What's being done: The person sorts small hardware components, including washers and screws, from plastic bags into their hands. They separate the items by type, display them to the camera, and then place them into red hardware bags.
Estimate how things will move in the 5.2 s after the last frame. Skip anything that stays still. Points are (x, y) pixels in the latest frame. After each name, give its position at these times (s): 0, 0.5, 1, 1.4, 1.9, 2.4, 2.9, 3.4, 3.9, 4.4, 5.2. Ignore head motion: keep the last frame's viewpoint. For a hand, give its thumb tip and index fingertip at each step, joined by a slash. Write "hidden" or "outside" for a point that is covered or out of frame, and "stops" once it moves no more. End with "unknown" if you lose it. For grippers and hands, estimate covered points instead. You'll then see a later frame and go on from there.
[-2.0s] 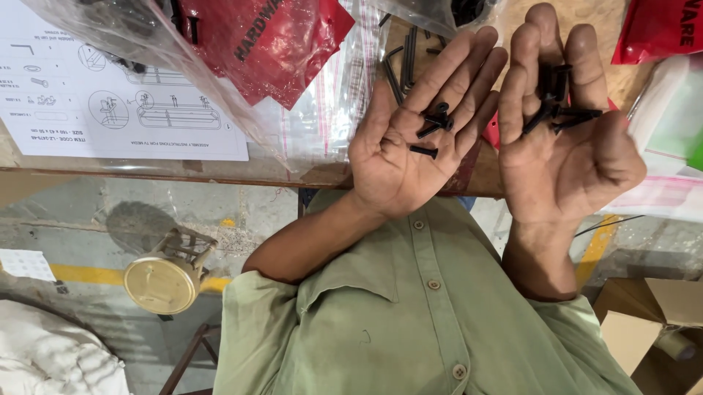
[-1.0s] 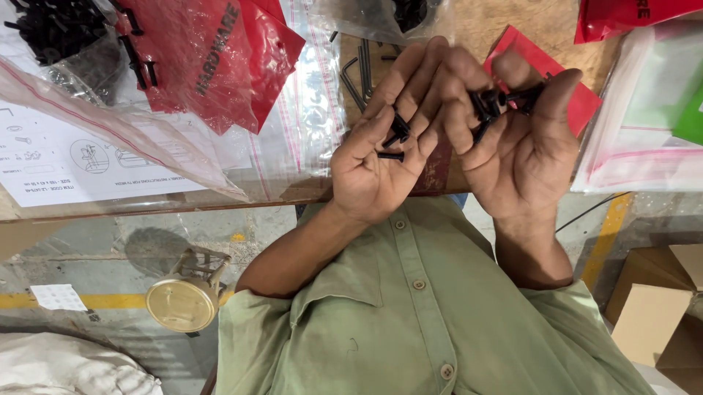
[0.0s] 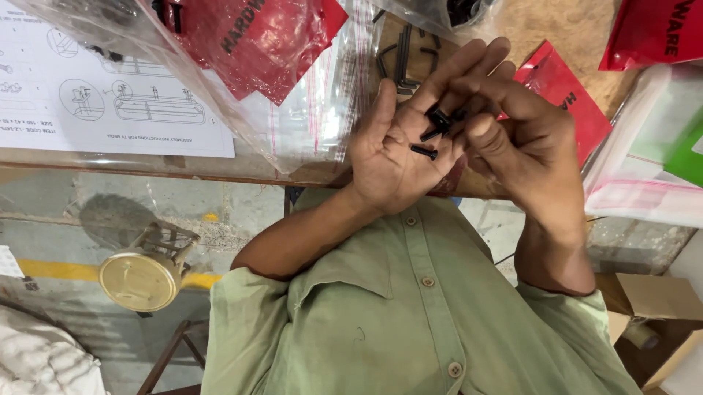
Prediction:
handful of black screws: (437, 124) (434, 122) (432, 117) (428, 116) (428, 125) (430, 124) (430, 127) (419, 126) (430, 124) (428, 129) (425, 129)
small bunch of black screws: hidden hidden hidden hidden (480, 177) (478, 174) (495, 154) (511, 134) (522, 141) (547, 141) (537, 145)
left hand: (384, 79)/(475, 49) (363, 72)/(460, 37) (366, 73)/(454, 43) (353, 72)/(458, 36) (346, 81)/(467, 39) (340, 65)/(464, 26) (344, 72)/(457, 38) (339, 83)/(441, 50) (344, 67)/(458, 30) (346, 83)/(457, 49) (347, 84)/(456, 50)
right hand: (485, 121)/(463, 95) (464, 142)/(468, 122) (434, 163)/(427, 141) (423, 181)/(407, 162) (443, 153)/(449, 135) (439, 152)/(447, 130) (455, 156)/(454, 135) (647, 126)/(535, 91) (523, 176)/(536, 87) (550, 173)/(568, 80) (538, 178)/(563, 87)

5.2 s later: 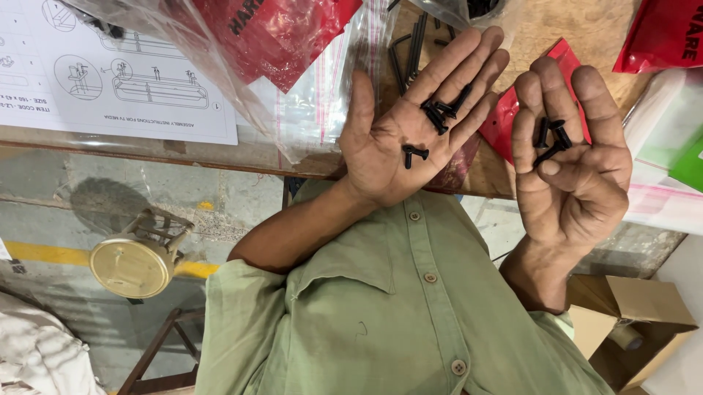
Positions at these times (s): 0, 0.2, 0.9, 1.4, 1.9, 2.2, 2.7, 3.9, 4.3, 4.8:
handful of black screws: (435, 118) (436, 119) (440, 121) (424, 125) (415, 132) (424, 128) (423, 127) (407, 141) (399, 151) (421, 126)
small bunch of black screws: (550, 139) (545, 140) (507, 149) (545, 134) hidden hidden hidden hidden hidden hidden
small bunch of black screws: hidden hidden hidden hidden hidden hidden hidden outside (562, 80) (563, 108)
clear plastic bag of screws: (165, 20) (165, 20) (165, 20) (165, 20) (165, 20) outside outside outside outside outside
left hand: (355, 68)/(473, 35) (355, 70)/(472, 37) (406, 67)/(479, 47) (404, 75)/(460, 67) (425, 86)/(443, 104) (439, 84)/(467, 102) (438, 84)/(478, 105) (426, 103)/(445, 116) (405, 113)/(431, 124) (385, 68)/(459, 44)
right hand: (550, 173)/(582, 79) (544, 173)/(578, 79) (497, 156)/(590, 105) (533, 144)/(580, 88) (427, 55)/(398, 41) outside outside outside (701, 58)/(576, 1) outside/(577, 35)

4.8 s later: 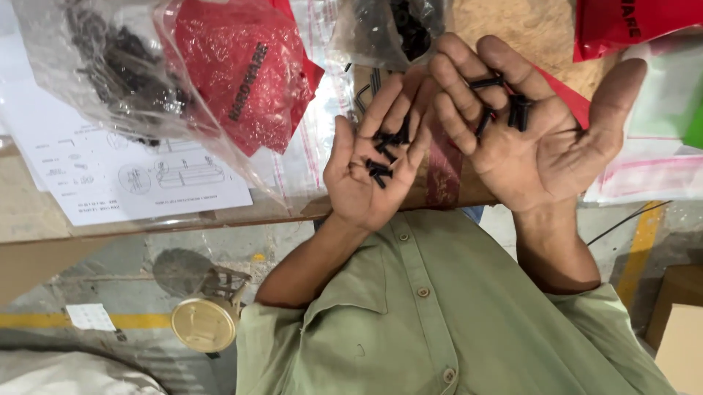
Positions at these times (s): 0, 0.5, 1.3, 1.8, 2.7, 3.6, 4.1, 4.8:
handful of black screws: (384, 151) (401, 145) (434, 134) (434, 139) (438, 142) stops
small bunch of black screws: (502, 104) (511, 117) hidden hidden hidden hidden hidden hidden
left hand: (340, 114)/(397, 78) (358, 101)/(420, 67) (406, 90)/(457, 76) (411, 93)/(471, 47) (418, 93)/(463, 79) (423, 91)/(482, 54) (420, 91)/(482, 54) (426, 95)/(479, 59)
right hand: (637, 60)/(485, 44) (644, 126)/(515, 57) (504, 138)/(520, 116) (469, 145)/(491, 107) (486, 139)/(463, 117) (486, 146)/(475, 121) (489, 142)/(477, 126) (466, 142)/(479, 132)

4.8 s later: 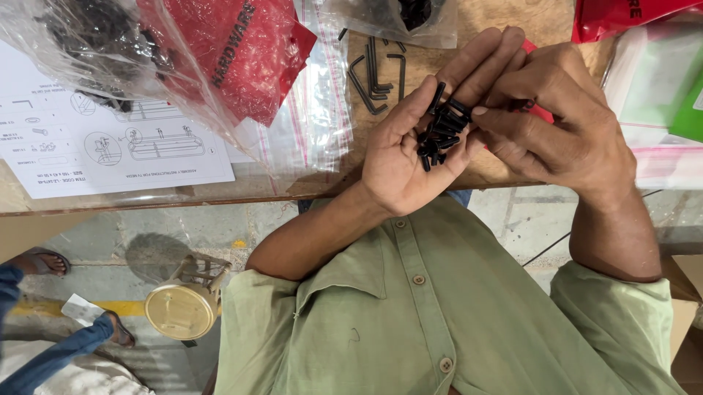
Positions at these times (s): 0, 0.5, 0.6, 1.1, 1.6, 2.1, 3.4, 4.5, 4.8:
handful of black screws: (442, 131) (442, 131) (441, 131) (442, 133) (403, 147) (381, 158) (336, 128) (375, 152) (373, 148)
single black screw: hidden hidden hidden (465, 107) (541, 97) (403, 102) hidden hidden hidden
clear plastic bag of screws: (143, 55) (143, 55) (143, 55) (143, 55) (143, 55) (143, 55) (143, 55) (261, 16) (238, 26)
left hand: (433, 77)/(491, 41) (429, 74)/(489, 42) (430, 73)/(491, 38) (430, 76)/(495, 35) (391, 106)/(441, 66) (364, 121)/(414, 89) (325, 95)/(357, 59) (363, 112)/(397, 102) (362, 112)/(397, 101)
right hand: (471, 130)/(486, 119) (474, 131)/(486, 121) (473, 129)/(486, 120) (470, 125)/(489, 118) (560, 110)/(543, 95) (434, 102)/(422, 100) outside (261, 4)/outside (208, 2)/outside

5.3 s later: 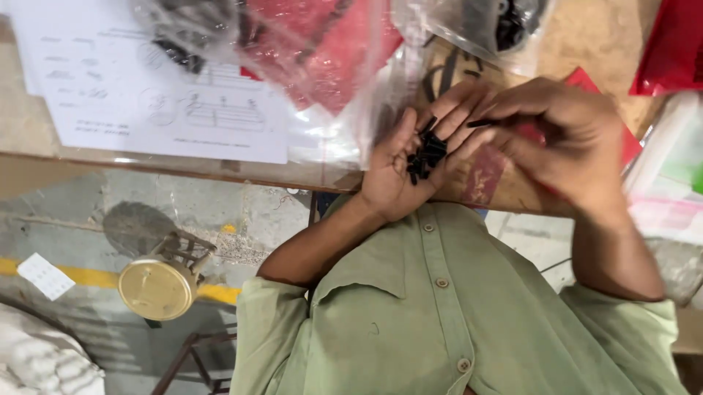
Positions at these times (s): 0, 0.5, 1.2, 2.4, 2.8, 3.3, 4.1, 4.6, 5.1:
handful of black screws: (425, 153) (437, 147) (440, 147) (480, 130) (418, 106) (404, 134) (401, 141) (408, 146) (414, 145)
small bunch of black screws: hidden hidden hidden hidden (488, 142) (497, 153) (494, 157) (498, 160) (502, 159)
left hand: (408, 105)/(467, 83) (424, 101)/(476, 82) (428, 101)/(481, 80) (438, 100)/(472, 115) (398, 89)/(431, 35) (372, 108)/(419, 74) (368, 111)/(417, 78) (363, 111)/(430, 77) (374, 121)/(432, 82)
right hand: (488, 134)/(496, 108) (465, 142)/(460, 125) (449, 170)/(463, 142) (516, 117)/(479, 110) (546, 111)/(481, 78) (568, 119)/(493, 83) (564, 123)/(490, 88) (574, 128)/(497, 94) (583, 128)/(499, 94)

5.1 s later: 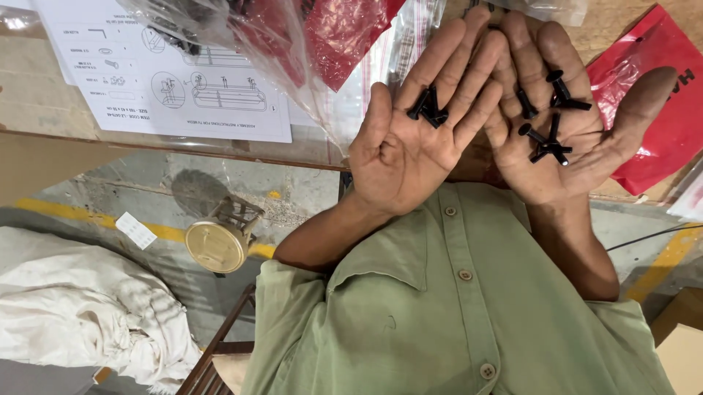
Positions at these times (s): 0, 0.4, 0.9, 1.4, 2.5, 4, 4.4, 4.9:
handful of black screws: (428, 109) (429, 109) (427, 111) (428, 110) (433, 111) (428, 111) (465, 115) (593, 128)
small bunch of black screws: (548, 118) (547, 119) (544, 120) (543, 121) (544, 125) (536, 127) (532, 118) hidden
left hand: (378, 82)/(453, 25) (376, 86)/(451, 27) (370, 86)/(449, 28) (367, 81)/(453, 25) (370, 78)/(455, 30) (369, 83)/(447, 32) (425, 150)/(490, 56) (616, 180)/(649, 137)
right hand: (673, 72)/(548, 32) (673, 74)/(545, 34) (669, 73)/(541, 36) (666, 76)/(541, 38) (665, 81)/(542, 40) (650, 83)/(531, 44) (617, 75)/(526, 50) (624, 95)/(556, 56)

